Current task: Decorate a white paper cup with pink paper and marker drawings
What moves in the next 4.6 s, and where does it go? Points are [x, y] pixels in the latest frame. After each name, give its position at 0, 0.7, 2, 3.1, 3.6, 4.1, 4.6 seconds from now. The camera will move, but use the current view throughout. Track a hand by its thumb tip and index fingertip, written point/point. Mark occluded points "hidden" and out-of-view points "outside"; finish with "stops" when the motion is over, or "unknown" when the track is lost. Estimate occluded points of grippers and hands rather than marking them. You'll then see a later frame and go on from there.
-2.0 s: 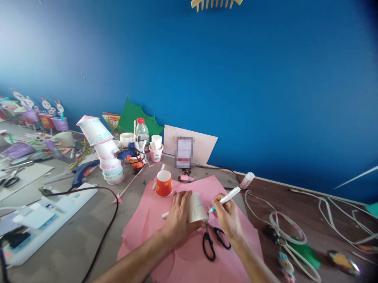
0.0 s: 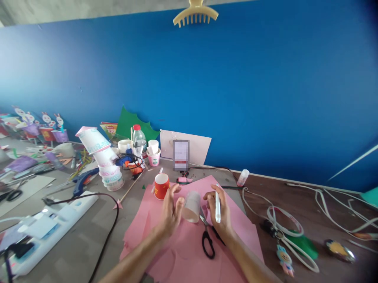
white marker with teal tip: [217, 207] [212, 207] [206, 224] [200, 235] [204, 233] [200, 231] [209, 221]
white cap of teal marker: hidden hidden [179, 196] [182, 207] [186, 209] [185, 208] [191, 197]
left hand: [181, 199]/[180, 186] [176, 206]/[174, 210] [179, 194]/[176, 195] [182, 199]/[181, 209] [185, 202]/[183, 211] [187, 199]/[183, 213] [177, 192]/[180, 197]
right hand: [210, 195]/[209, 187] [203, 199]/[206, 188] [197, 213]/[191, 209] [193, 225]/[182, 219] [194, 225]/[184, 218] [191, 222]/[180, 217] [200, 213]/[192, 207]

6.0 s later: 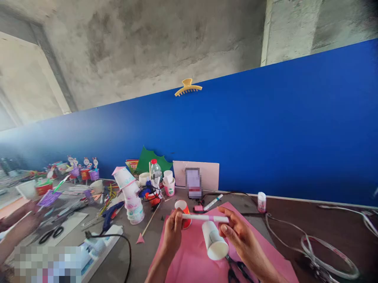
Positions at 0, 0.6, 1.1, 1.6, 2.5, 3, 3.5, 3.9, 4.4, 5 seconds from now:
white paper cup: [214, 240] [214, 240] [214, 240] [214, 240] [214, 240] [214, 240] [214, 240] [217, 239] [212, 239] [207, 237]
white marker with pink tip: [204, 218] [216, 227] [200, 217] [196, 222] [198, 224] [197, 226] [209, 237] [242, 215] [247, 219] [240, 224]
white cap of pink marker: [223, 219] [228, 222] [247, 207] [216, 233] [214, 236] [215, 235] hidden hidden hidden hidden
left hand: [180, 211]/[181, 225] [205, 232]/[208, 231] [202, 224]/[206, 233] [197, 223]/[198, 221] [197, 222]/[198, 222] [200, 225]/[203, 230] [202, 230]/[210, 240] [222, 258]/[207, 221] [213, 247]/[201, 219] [223, 252]/[207, 220]
right hand: [223, 221]/[216, 209] [220, 217]/[221, 230] [242, 206]/[237, 203] [212, 231]/[209, 229] [209, 232]/[207, 238] [212, 230]/[210, 239] [211, 252]/[200, 234] [240, 214]/[236, 213] [236, 211]/[243, 221] [224, 220]/[225, 231]

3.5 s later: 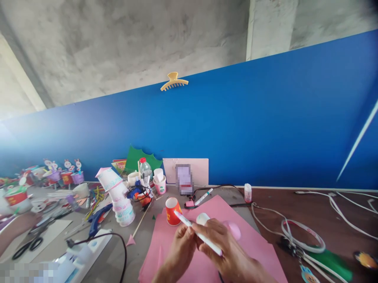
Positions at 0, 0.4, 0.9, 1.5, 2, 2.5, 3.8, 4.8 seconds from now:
white paper cup: [204, 221] [206, 233] [203, 232] [203, 230] [203, 231] stops
white marker with pink tip: [198, 233] [229, 208] [234, 211] [228, 216] [241, 245] [239, 252] hidden [240, 247]
left hand: [192, 226]/[200, 235] [212, 250]/[198, 216] [204, 240]/[193, 215] [213, 244]/[197, 215] [215, 248]/[197, 215] [214, 245]/[197, 216] [212, 242]/[200, 217] [212, 242]/[199, 216]
right hand: [200, 247]/[189, 230] [227, 207]/[224, 206] [224, 204]/[231, 213] [213, 214]/[214, 224] [214, 234]/[215, 240] [211, 239]/[212, 245] unknown

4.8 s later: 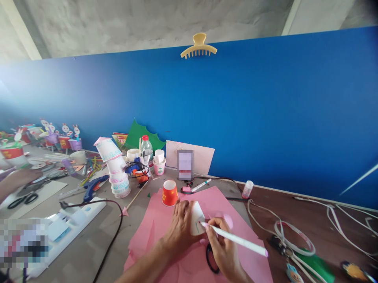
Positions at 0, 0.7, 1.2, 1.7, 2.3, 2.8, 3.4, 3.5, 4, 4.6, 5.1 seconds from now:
white marker with pink tip: [234, 238] [234, 235] [235, 234] [235, 231] stops
right hand: [206, 225]/[207, 231] [208, 221]/[208, 227] [209, 222]/[209, 231] [210, 221]/[211, 230] [213, 218]/[211, 225] [211, 219]/[210, 225] [211, 219]/[210, 226] [211, 219]/[210, 226] [209, 222]/[210, 229] stops

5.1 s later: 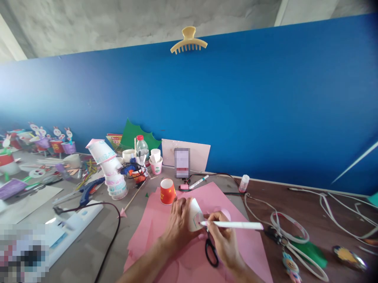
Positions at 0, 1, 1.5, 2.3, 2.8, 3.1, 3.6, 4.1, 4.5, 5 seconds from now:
white marker with pink tip: [232, 225] [233, 221] [233, 221] [230, 220] [232, 220] [233, 220] [231, 218] [233, 217] [232, 217] [229, 215]
right hand: [207, 218]/[209, 228] [211, 211]/[212, 219] [210, 211]/[210, 217] [207, 216]/[210, 225] unknown

